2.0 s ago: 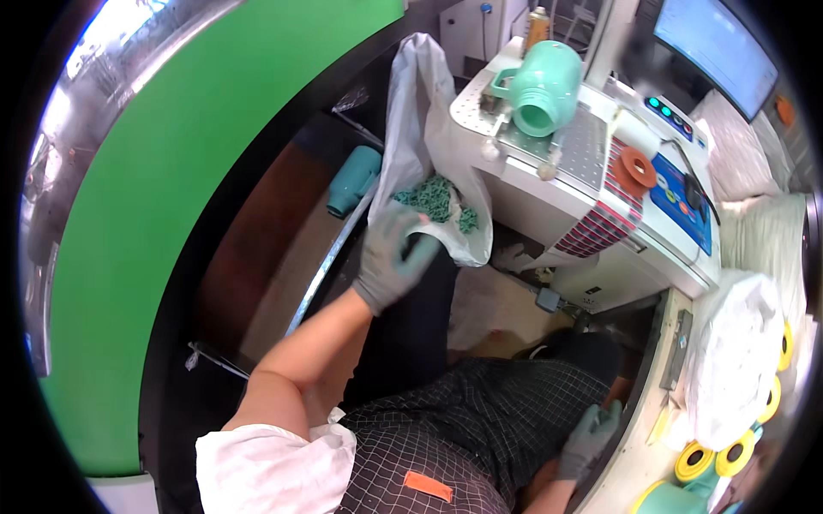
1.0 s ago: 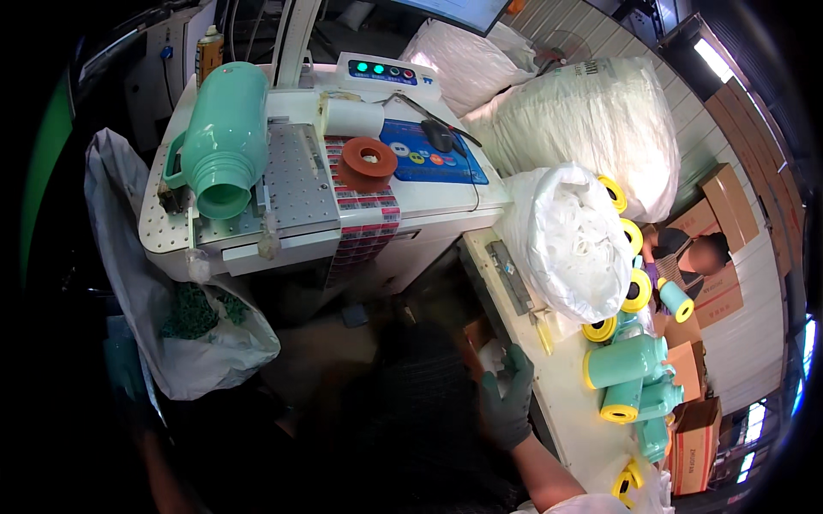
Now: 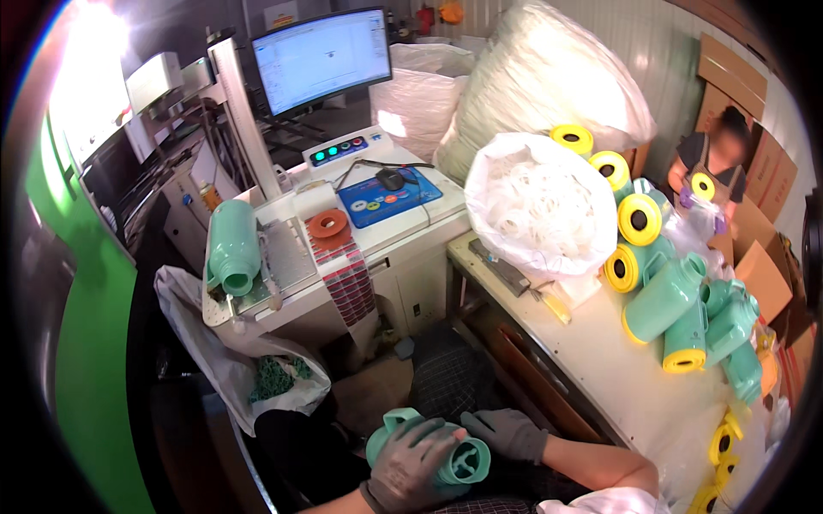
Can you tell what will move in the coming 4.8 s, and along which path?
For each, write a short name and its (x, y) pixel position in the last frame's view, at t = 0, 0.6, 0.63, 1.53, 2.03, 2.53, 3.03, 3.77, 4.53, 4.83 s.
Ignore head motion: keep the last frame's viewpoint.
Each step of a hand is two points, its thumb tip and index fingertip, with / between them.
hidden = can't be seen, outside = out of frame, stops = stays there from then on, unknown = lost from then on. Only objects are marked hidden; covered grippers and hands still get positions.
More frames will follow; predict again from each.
mint green thermos shell: (422, 452) (388, 482) (388, 480) (334, 477) (336, 484) (363, 463) (373, 461) (364, 457) (359, 466) (361, 471)
left hand: (463, 475)/(456, 427) (443, 483)/(455, 421) (446, 483)/(459, 420) (391, 495)/(373, 450) (395, 500)/(376, 454) (384, 484)/(372, 433) (388, 470)/(372, 423) (391, 455)/(374, 425) (357, 447)/(354, 424) (354, 441)/(355, 429)
right hand: (464, 417)/(462, 426) (453, 470)/(449, 465) (458, 471)/(455, 466) (409, 399)/(413, 407) (286, 364)/(274, 331) (442, 365)/(441, 357) (572, 240)/(564, 233) (376, 437)/(376, 414) (371, 471)/(373, 448) (371, 475)/(383, 456)

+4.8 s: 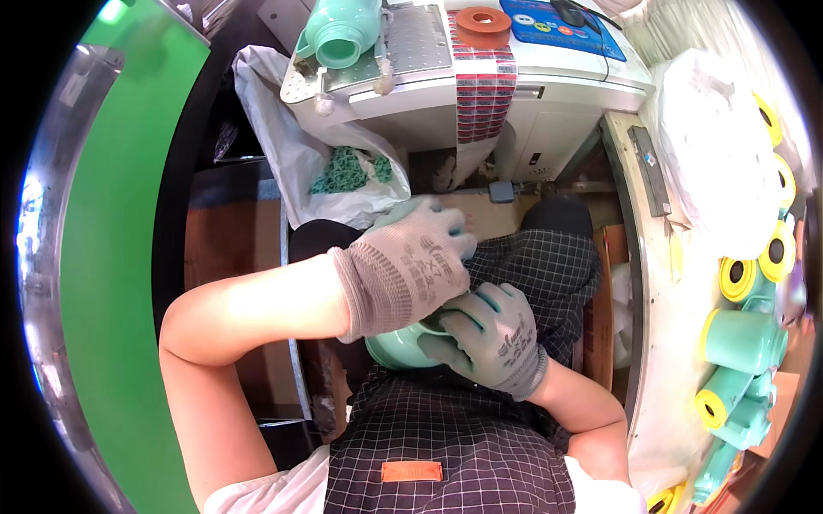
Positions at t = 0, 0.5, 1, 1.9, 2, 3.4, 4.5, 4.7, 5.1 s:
mint green thermos shell: (343, 26) (343, 26) (343, 26) (343, 26) (343, 26) (321, 41) (421, 291) (433, 298) (451, 293)
mint green thermos shell: (411, 332) (458, 332) (574, 266) (589, 239) (588, 242) (579, 81) (345, 16) stops
red and white barcode sticker: hidden hidden hidden hidden (530, 146) (527, 17) hidden hidden hidden
left hand: (424, 294)/(433, 280) (454, 307)/(463, 259) (522, 106)/(509, 81) (501, 100)/(500, 92) (518, 145)/(518, 137) (314, 100)/(279, 61) (402, 287)/(392, 234) (389, 265)/(401, 207) (438, 259)/(464, 195)
right hand: (423, 346)/(449, 329) (495, 373)/(535, 324) (602, 359)/(626, 316) (570, 333)/(637, 303) (568, 333)/(634, 304) (589, 189)/(648, 131) (473, 181)/(487, 136) (537, 264)/(558, 234) (673, 486)/(674, 492)

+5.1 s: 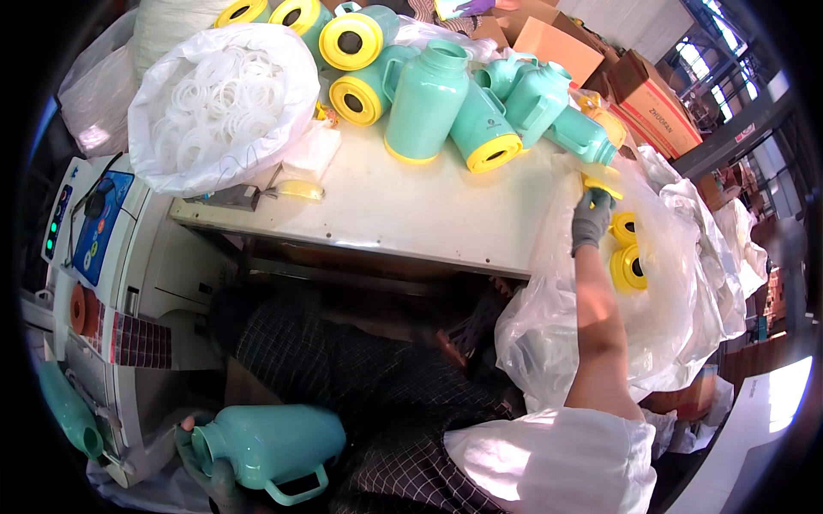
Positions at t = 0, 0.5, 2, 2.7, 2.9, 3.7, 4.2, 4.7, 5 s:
mint green thermos shell: (270, 445) (275, 438) (279, 413) (254, 423) (266, 418) (498, 60) (497, 68) (496, 76) (496, 76)
yellow round base cap: hidden (600, 207) (271, 367) (276, 330) (292, 310) (523, 73) hidden hidden hidden
red and white barcode sticker: hidden hidden (272, 392) (269, 385) (314, 376) hidden hidden hidden hidden
left hand: (217, 467)/(185, 416) (227, 459)/(190, 409) (244, 469)/(247, 446) (229, 499)/(222, 480) (261, 509)/(213, 492) (281, 424)/(233, 410) (300, 416)/(251, 406) (295, 429)/(251, 421) (276, 441)/(234, 442)
right hand: (576, 195)/(583, 192) (583, 224)/(596, 217) (306, 409)/(264, 364) (301, 342)/(277, 320) (308, 309)/(291, 320) (533, 85)/(523, 79) outside/(249, 489) outside (347, 413)/(324, 388)

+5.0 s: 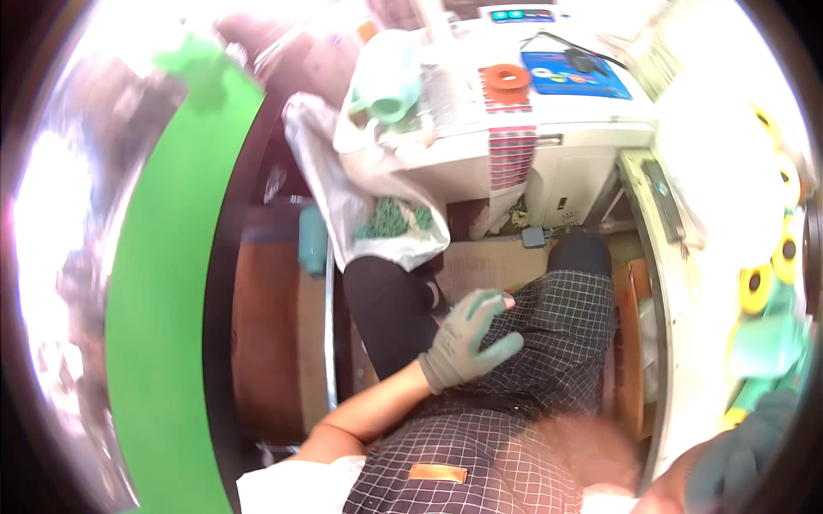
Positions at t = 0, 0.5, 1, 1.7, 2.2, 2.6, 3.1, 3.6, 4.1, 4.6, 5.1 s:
mint green thermos shell: (312, 239) (312, 239) (312, 239) (291, 261) (457, 333) (469, 364) (445, 354) (420, 361) (472, 346) (463, 339) (464, 344)
green plastic sprue piece: hidden hidden hidden hidden (459, 331) (496, 355) hidden hidden hidden hidden hidden
left hand: (506, 338)/(501, 299) (308, 277)/(304, 277) (419, 305)/(410, 299) (304, 290)/(286, 282) (468, 364)/(440, 285) (487, 389)/(524, 300) (476, 396)/(505, 313) (466, 409)/(482, 353) (473, 370)/(495, 309) (470, 352)/(479, 292) (481, 344)/(488, 290)
right hand: (704, 440)/(711, 420) (582, 307)/(594, 275) (579, 305)/(596, 272) (511, 300)/(532, 264) (457, 385)/(494, 287) (528, 369)/(522, 351) (548, 387)/(558, 374) (456, 258)/(479, 205) (669, 271)/(668, 273) (707, 153)/(711, 161) (489, 320)/(499, 295)

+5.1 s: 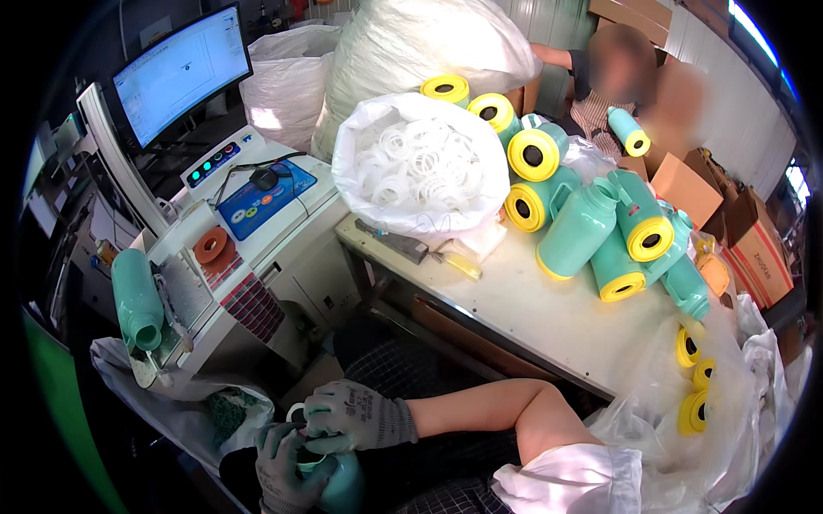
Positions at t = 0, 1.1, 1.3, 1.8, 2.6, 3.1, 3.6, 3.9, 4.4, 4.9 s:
mint green thermos shell: (329, 473) (305, 485) (305, 484) (308, 487) (374, 365) (384, 322) (369, 329) (360, 336) (360, 339) (376, 315)
red and white barcode sticker: hidden hidden hidden hidden hidden hidden hidden (301, 328) (320, 331) (356, 280)
left hand: (336, 465)/(297, 430) (299, 454)/(292, 439) (307, 462)/(302, 448) (312, 460)/(301, 442) (264, 346)/(251, 345) (236, 310)/(214, 304) (229, 307)/(225, 305) (289, 338)/(288, 333) (315, 337)/(313, 337) (186, 347)/(161, 332)
right hand: (315, 450)/(309, 426) (327, 484)/(323, 465) (332, 485)/(328, 468) (332, 494)/(336, 474) (458, 375)/(450, 334) (435, 374)/(462, 318) (422, 389)/(439, 327) (411, 399)/(433, 344) (409, 402)/(425, 352) (433, 366)/(454, 308)

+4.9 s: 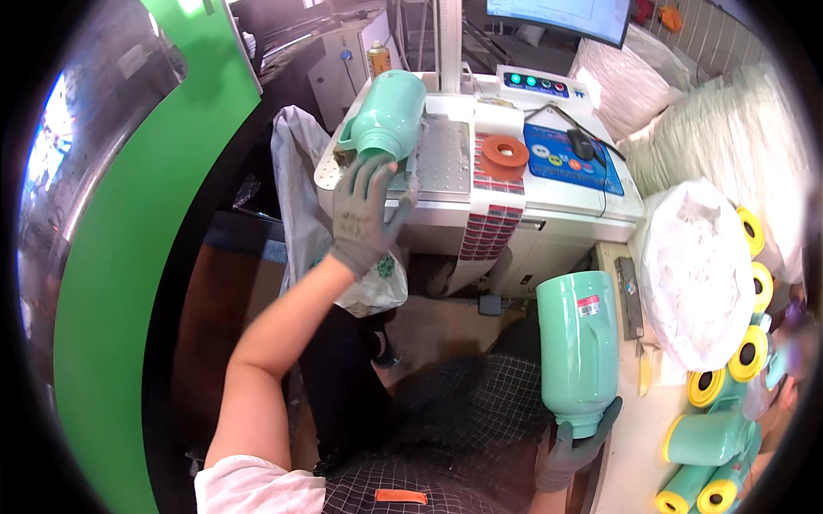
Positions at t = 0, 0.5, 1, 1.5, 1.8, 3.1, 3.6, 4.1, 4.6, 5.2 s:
mint green thermos shell: (388, 116) (342, 242) (373, 396) (387, 403) (396, 405) (450, 418) (417, 370) (464, 371) (470, 383) (558, 395)
mint green thermos shell: (577, 350) (530, 206) (380, 109) (381, 120) stops
yellow round base cap: hidden hidden hidden hidden hidden (666, 513) (544, 402) (556, 381) (562, 385) (630, 390)
red and white barcode sticker: hidden hidden hidden hidden hidden hidden (452, 382) (486, 354) (510, 379) (611, 397)
red and white barcode sticker: (588, 306) (491, 150) hidden hidden hidden hidden hidden hidden hidden hidden
left hand: (404, 202)/(398, 170) (358, 307)/(294, 247) (382, 383)/(375, 335) (393, 390)/(390, 337) (401, 392)/(419, 339) (452, 375)/(471, 336) (342, 325)/(357, 314) (395, 348)/(411, 343) (367, 341)/(388, 343) (432, 399)/(441, 317)
right hand: (563, 424)/(616, 401) (537, 290)/(583, 244) (378, 167)/(363, 133) (452, 294)/(466, 253) (550, 394)/(575, 372) outside (532, 415)/(559, 398) (540, 412)/(571, 373) (561, 421)/(573, 382) (638, 425)/(629, 390)

